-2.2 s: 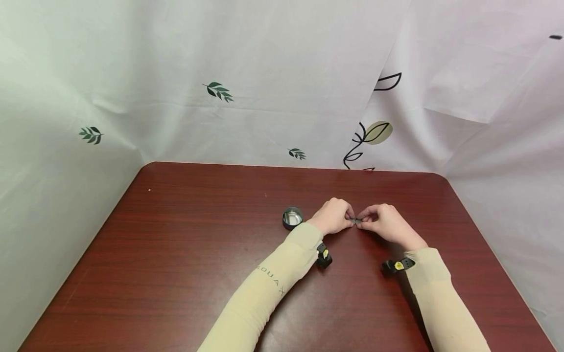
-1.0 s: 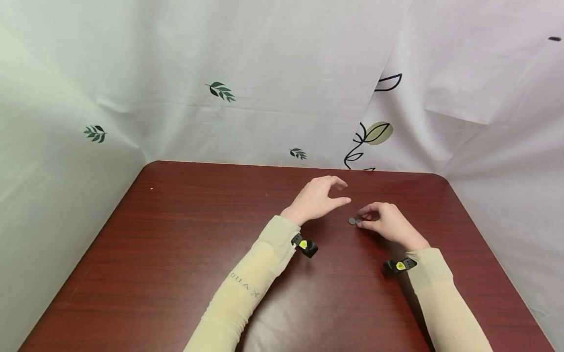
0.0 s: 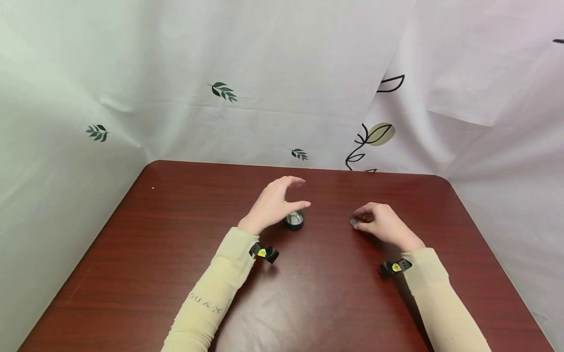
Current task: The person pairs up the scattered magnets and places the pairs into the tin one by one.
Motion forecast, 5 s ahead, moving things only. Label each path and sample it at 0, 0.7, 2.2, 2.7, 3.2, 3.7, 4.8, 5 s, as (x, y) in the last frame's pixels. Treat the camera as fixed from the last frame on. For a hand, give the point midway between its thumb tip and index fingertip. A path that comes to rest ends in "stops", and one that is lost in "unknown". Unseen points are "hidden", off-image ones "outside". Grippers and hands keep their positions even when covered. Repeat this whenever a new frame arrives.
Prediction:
left hand: (304, 194) (294, 217) stops

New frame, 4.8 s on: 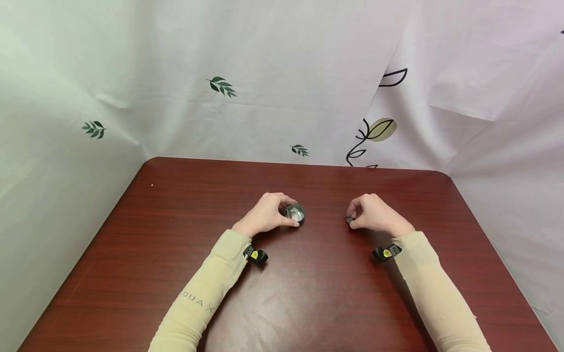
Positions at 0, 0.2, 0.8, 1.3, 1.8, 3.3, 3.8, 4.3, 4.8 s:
pair of dark round magnets: (350, 220) (347, 219) (340, 217) (335, 216) (330, 214) (316, 208) (310, 207) (305, 205) (299, 204)
right hand: (350, 223) (348, 222) (339, 221) (332, 220) (327, 218) (313, 211) (307, 210) (302, 209) (295, 207)

